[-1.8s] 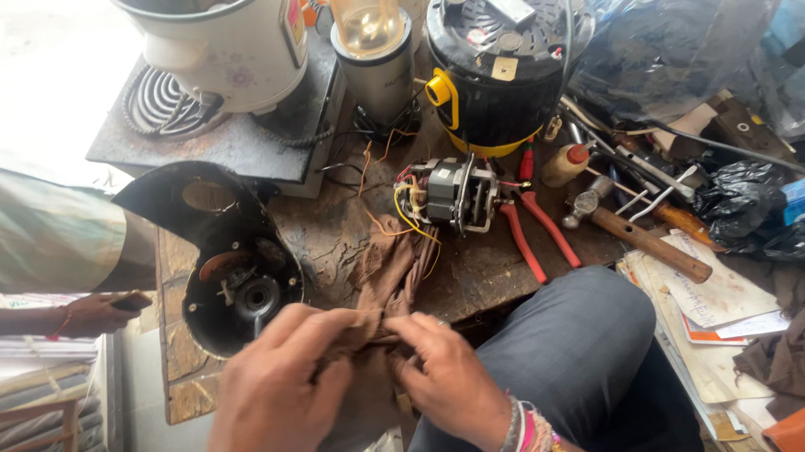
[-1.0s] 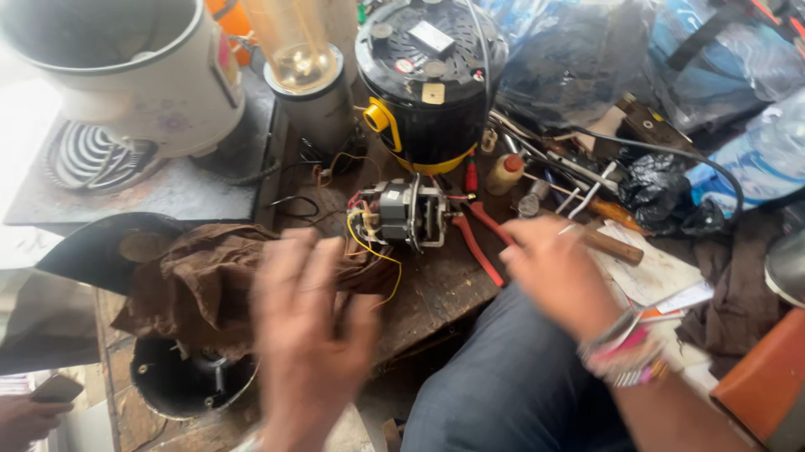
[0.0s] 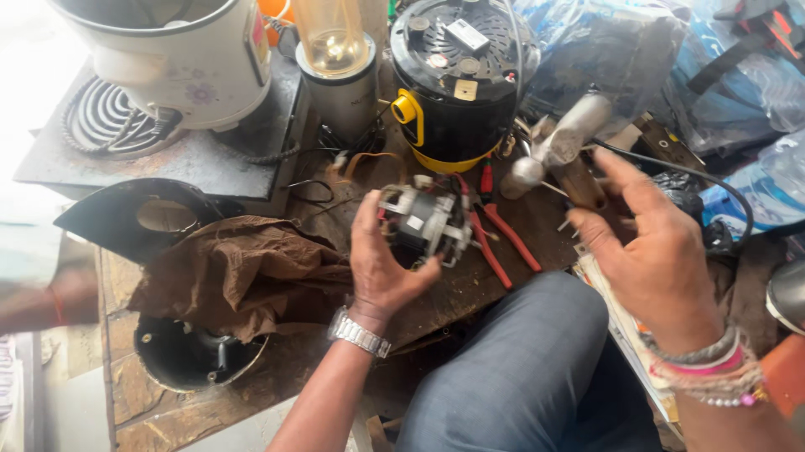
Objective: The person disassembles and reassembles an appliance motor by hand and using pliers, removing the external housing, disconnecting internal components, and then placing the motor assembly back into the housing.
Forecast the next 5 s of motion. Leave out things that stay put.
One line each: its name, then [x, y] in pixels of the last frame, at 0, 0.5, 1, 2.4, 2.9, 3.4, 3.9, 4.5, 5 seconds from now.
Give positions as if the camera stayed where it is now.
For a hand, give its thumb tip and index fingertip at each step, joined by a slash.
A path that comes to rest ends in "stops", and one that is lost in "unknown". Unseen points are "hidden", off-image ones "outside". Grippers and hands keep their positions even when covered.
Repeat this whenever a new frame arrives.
wooden-handled ball-peen hammer: [579, 176] [543, 197] [573, 246] [582, 245] stops
left hand: [434, 254]/[373, 189] [440, 267]/[393, 196] [432, 258]/[370, 193] [431, 256]/[356, 199] stops
right hand: [575, 217]/[593, 169] [518, 236]/[541, 189] [563, 257]/[575, 232] [442, 270]/[457, 201] [438, 252]/[459, 204] [440, 264]/[464, 196] [430, 274]/[449, 194] [470, 247]/[477, 239] [469, 246]/[473, 237]

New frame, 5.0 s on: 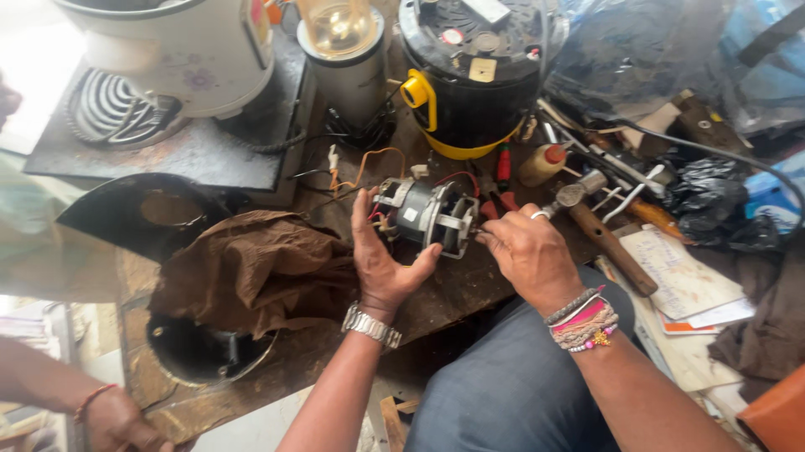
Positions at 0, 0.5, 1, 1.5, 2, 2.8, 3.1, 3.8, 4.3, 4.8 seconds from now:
electric motor with wires: [424, 213] [425, 212] [423, 212] [423, 212] [423, 213] [422, 213] [419, 215] [461, 222] [462, 239] [471, 235]
left hand: [435, 245]/[356, 188] [437, 244]/[359, 188] [439, 245]/[362, 187] [439, 244]/[361, 187] [438, 244]/[359, 188] [439, 245]/[357, 187] [422, 258]/[351, 226] [468, 236]/[394, 191] [481, 260]/[397, 178] [485, 261]/[397, 176]
right hand: [481, 239]/[485, 229] [481, 226]/[494, 246] [473, 233]/[487, 231] [478, 233]/[481, 239] [480, 237]/[483, 235] [428, 230]/[434, 185] [421, 235]/[427, 199] [467, 282]/[479, 254] [480, 220]/[479, 186] [468, 173]/[472, 172]

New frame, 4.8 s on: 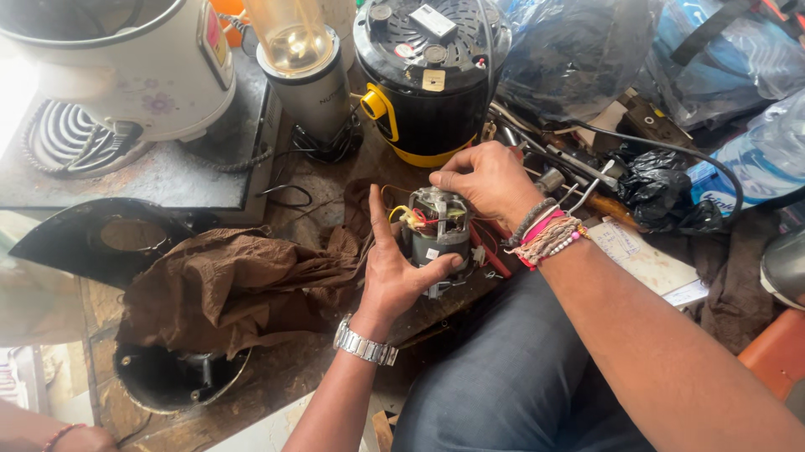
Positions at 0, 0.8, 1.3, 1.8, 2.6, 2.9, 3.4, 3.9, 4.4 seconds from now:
red-handled pliers: [489, 245] [489, 245] [489, 245] [489, 245] [489, 245] [489, 245] [489, 245] [501, 215] [631, 229]
right hand: [432, 181]/[437, 179] [442, 155]/[444, 152] [443, 173]/[446, 170] [440, 173]/[449, 168] [442, 172]/[441, 161] [442, 180]/[450, 176] [505, 221]/[526, 229] [516, 243]/[520, 224] [618, 288]/[612, 267]

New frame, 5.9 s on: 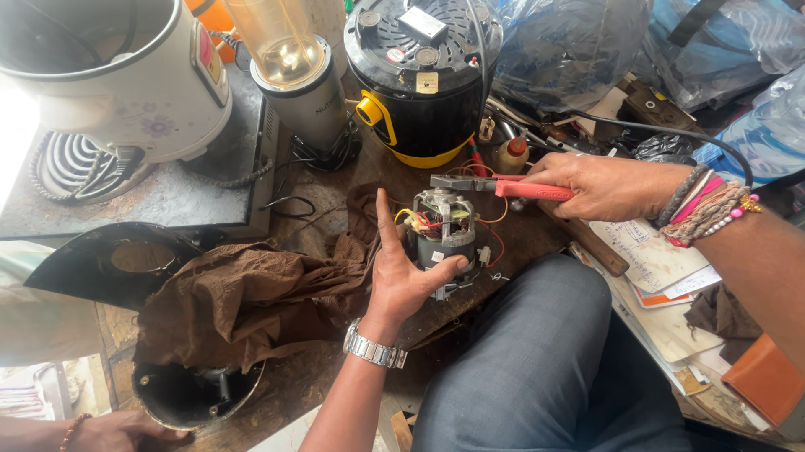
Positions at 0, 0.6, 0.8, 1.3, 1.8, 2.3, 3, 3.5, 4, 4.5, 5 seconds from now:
electric motor with wires: [444, 240] [444, 239] [444, 238] [447, 238] [446, 240] [449, 239] [439, 224] [429, 219] stops
red-handled pliers: [509, 187] [490, 193] [486, 192] [514, 182] [506, 192] [642, 245] [665, 258] stops
left hand: [462, 262]/[373, 188] [467, 261]/[372, 188] [470, 260]/[373, 187] [468, 262]/[377, 188] [471, 260]/[379, 188] [473, 255]/[377, 193] [450, 206]/[358, 199] [435, 203]/[354, 201] [432, 206]/[354, 202] [436, 209]/[355, 201] [440, 212]/[358, 195]
right hand: [551, 216]/[513, 189] [548, 221]/[556, 223] [541, 217]/[540, 213] [554, 203]/[517, 187] [554, 213]/[520, 194] [635, 279]/[652, 241] [478, 274]/[488, 236] [457, 285]/[462, 240] [461, 289]/[465, 250] [475, 247]/[469, 239] [470, 253]/[465, 245]

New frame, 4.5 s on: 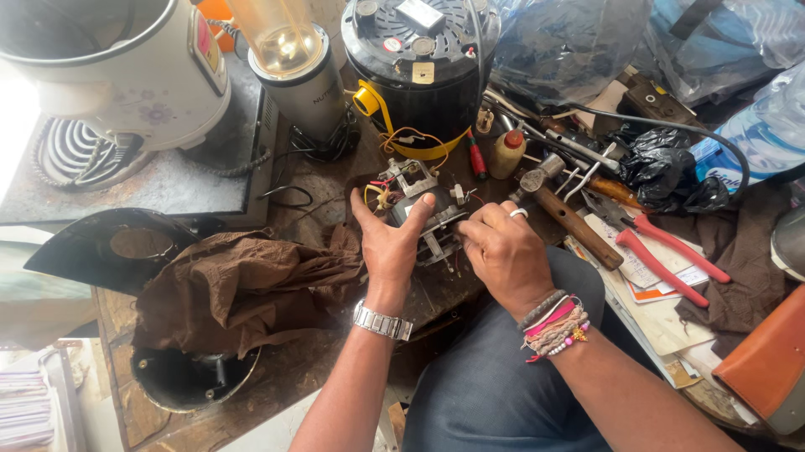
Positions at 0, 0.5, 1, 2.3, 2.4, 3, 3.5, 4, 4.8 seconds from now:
electric motor with wires: [421, 211] [420, 210] [425, 213] [440, 234] [441, 233] [440, 232] [441, 232] [440, 234] [446, 231]
red-handled pliers: [653, 247] [653, 247] [653, 247] [519, 204] [509, 198] [482, 184] [482, 184] [514, 178] [721, 256]
left hand: [431, 199]/[352, 191] [434, 202]/[354, 185] [437, 207]/[357, 185] [460, 256]/[377, 185] [460, 256]/[377, 185] [459, 254]/[375, 184] [461, 255]/[380, 184] [455, 262]/[384, 184] [457, 256]/[424, 162]
right hand: [469, 237]/[463, 229] [464, 243]/[459, 234] [460, 255]/[458, 247] [550, 247]/[541, 230] [544, 232]/[535, 215] [535, 218]/[525, 201] [543, 219]/[520, 209] [559, 205]/[508, 183] [609, 199]/[608, 183]

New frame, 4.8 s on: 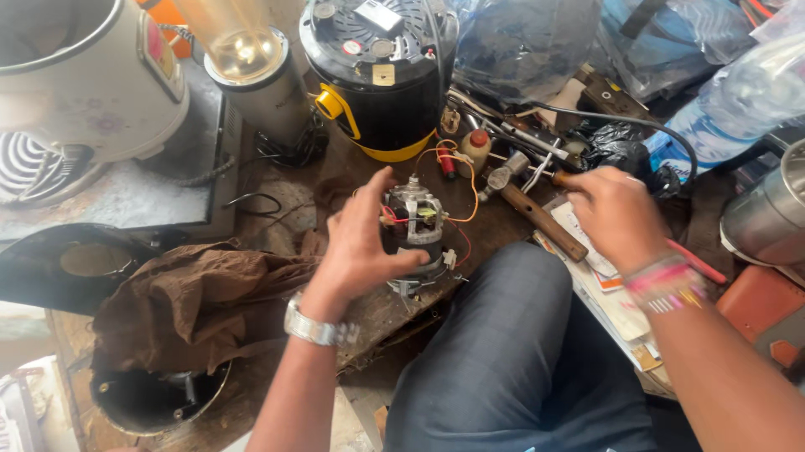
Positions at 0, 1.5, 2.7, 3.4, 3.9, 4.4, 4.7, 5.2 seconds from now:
electric motor with wires: [414, 239] [405, 247] [404, 243] [403, 239] [391, 223] stops
red-handled pliers: [673, 251] hidden [646, 253] stops
left hand: [426, 263]/[389, 170] [399, 189]/[400, 189] [393, 182]/[405, 184] [435, 260]/[332, 206] [401, 203]/[336, 189] [402, 204]/[330, 186] [398, 204]/[347, 183] [393, 204]/[332, 183]
right hand: [571, 199]/[569, 184] [402, 182]/[409, 176] [456, 226]/[456, 210] [468, 246]/[472, 222] [428, 269]/[429, 257] [416, 256]/[415, 247] [421, 257]/[418, 248] [472, 245]/[470, 231]

